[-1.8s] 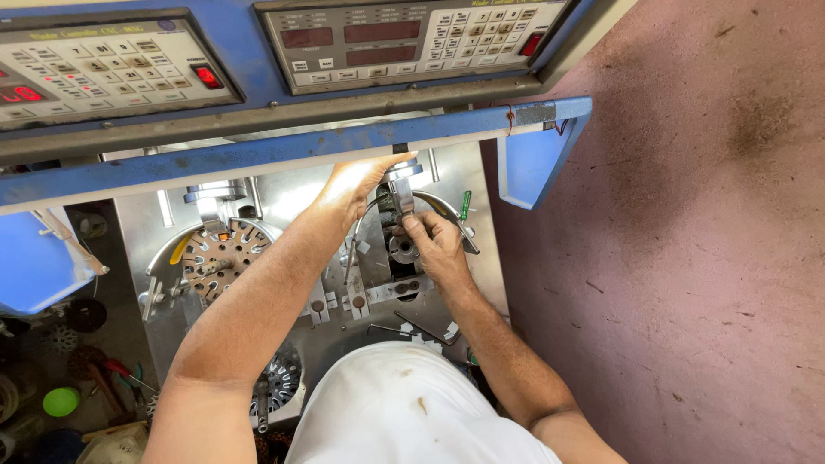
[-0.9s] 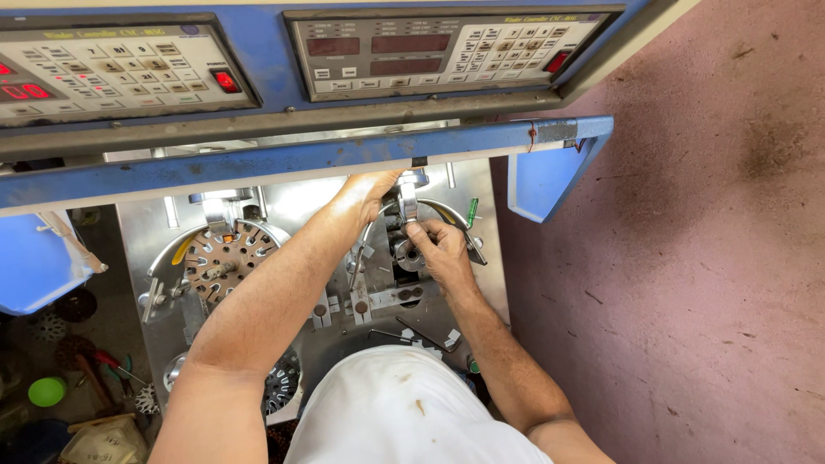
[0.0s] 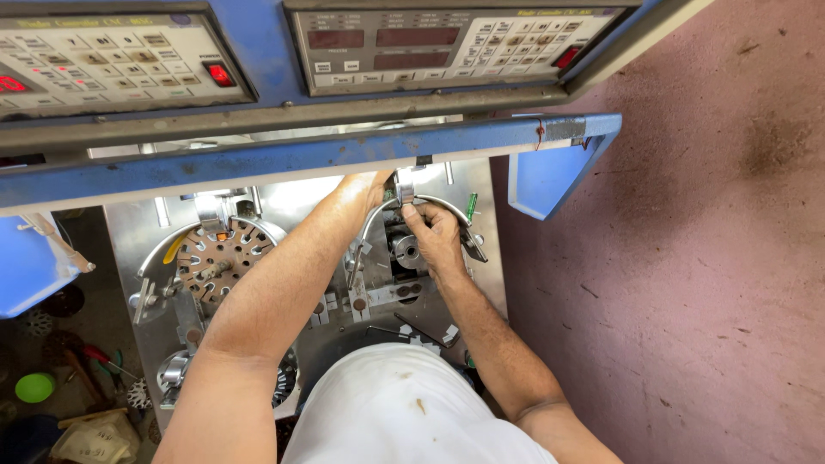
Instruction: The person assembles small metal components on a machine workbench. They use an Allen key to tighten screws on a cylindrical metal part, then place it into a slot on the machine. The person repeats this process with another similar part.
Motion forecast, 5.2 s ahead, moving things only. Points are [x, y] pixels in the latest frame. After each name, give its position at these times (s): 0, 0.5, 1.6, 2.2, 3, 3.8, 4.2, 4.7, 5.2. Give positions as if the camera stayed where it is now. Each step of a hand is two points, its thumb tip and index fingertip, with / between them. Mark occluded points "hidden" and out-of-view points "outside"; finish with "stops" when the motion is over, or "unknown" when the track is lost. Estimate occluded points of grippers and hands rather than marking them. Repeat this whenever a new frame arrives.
black Allen key: hidden hidden [472, 322] [465, 349] [479, 323] [469, 330] stops
chrome cylindrical winding head: [406, 173] hidden hidden [415, 199] [405, 156] [395, 169] stops
left hand: [409, 147]/[407, 148] [434, 237]/[420, 227] [421, 377]/[424, 360] [453, 350]/[455, 331] [398, 127]/[388, 122] [376, 138]/[382, 128] [375, 142]/[382, 133] [376, 139]/[381, 129] [372, 137]/[378, 127]
right hand: [406, 209]/[402, 213] [458, 320]/[456, 306] [465, 336]/[476, 336] [464, 359]/[464, 347] [469, 316]/[469, 311] [395, 139]/[407, 129] [400, 136]/[410, 126] [398, 137]/[409, 129] [400, 134]/[417, 141]

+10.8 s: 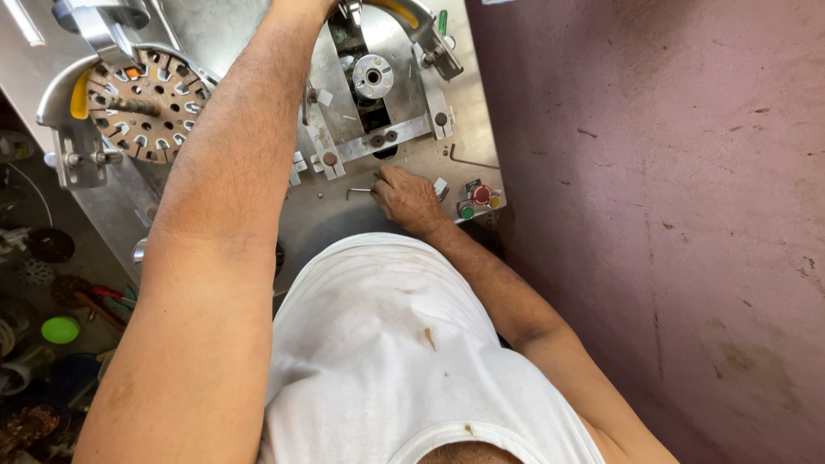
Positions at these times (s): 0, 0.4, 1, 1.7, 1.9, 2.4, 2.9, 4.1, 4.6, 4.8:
dark slotted stator with shaft: hidden hidden hidden [205, 263] [205, 263] [205, 263] [205, 263] [205, 263] [246, 282] [264, 276]
black Allen key: [472, 161] [460, 144] hidden hidden hidden hidden hidden [432, 152] [416, 211] [416, 211]
right hand: [373, 197]/[379, 188] [454, 159]/[457, 146] outside outside outside outside outside [421, 153]/[428, 143] [270, 294]/[250, 287] [301, 273]/[290, 260]

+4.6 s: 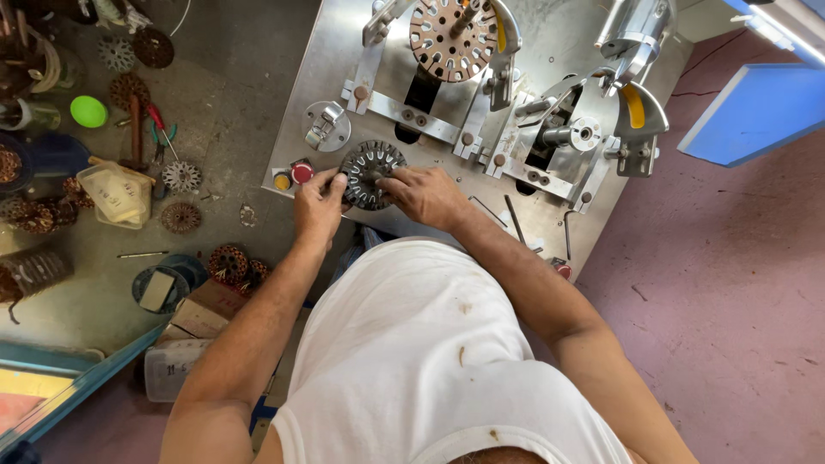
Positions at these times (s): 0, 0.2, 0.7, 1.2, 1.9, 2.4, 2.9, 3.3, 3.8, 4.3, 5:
dark slotted stator with shaft: [374, 175] [414, 181] [584, 145] [618, 103] [618, 95] [619, 88] [608, 93] stops
left hand: [346, 175]/[348, 169] [390, 181]/[389, 171] [544, 151]/[544, 135] [569, 114]/[566, 108] [565, 105]/[559, 108] [566, 99]/[564, 108] [569, 96]/[557, 109] stops
right hand: [386, 198]/[381, 179] [439, 203]/[444, 187] [586, 181]/[605, 170] [623, 131]/[638, 113] [622, 108]/[640, 84] [618, 107]/[641, 81] [601, 115]/[617, 94] [600, 116]/[615, 96] [604, 108]/[622, 92] stops

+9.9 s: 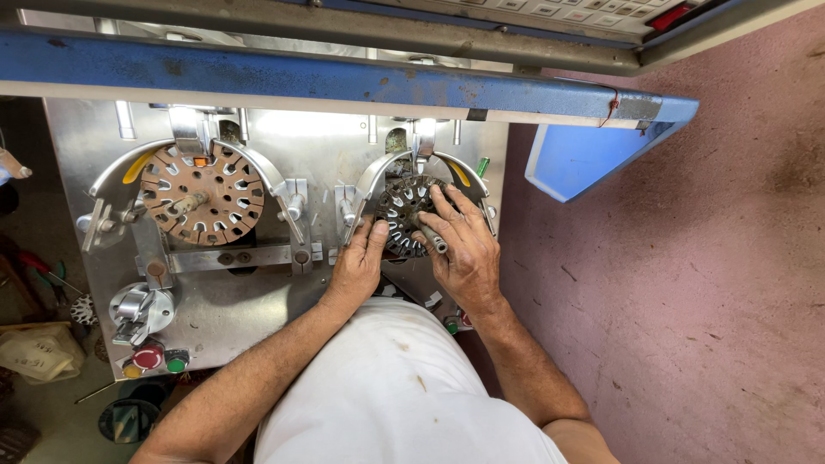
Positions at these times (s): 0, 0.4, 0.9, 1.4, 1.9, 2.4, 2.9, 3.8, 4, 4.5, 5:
dark slotted stator with shaft: [414, 217] [415, 218] [415, 216] [414, 240] [336, 317] [267, 348] [256, 337] [237, 323] [238, 326] [241, 332] [240, 322]
left hand: [382, 225]/[390, 219] [382, 225]/[388, 220] [382, 226]/[385, 217] [381, 251]/[389, 246] [313, 326]/[327, 314] [239, 365]/[257, 350] [228, 350]/[245, 337] [202, 330]/[219, 319] [207, 330]/[221, 319] [211, 339]/[224, 324] [210, 335]/[205, 321]
right hand: [414, 236]/[421, 215] [414, 235]/[422, 215] [413, 235]/[421, 215] [415, 262]/[426, 240] [355, 341]/[351, 315] [335, 401]/[336, 365] [344, 415]/[349, 378] [351, 387]/[358, 356] [347, 382]/[354, 353] [363, 376]/[369, 350] [457, 299]/[466, 294]

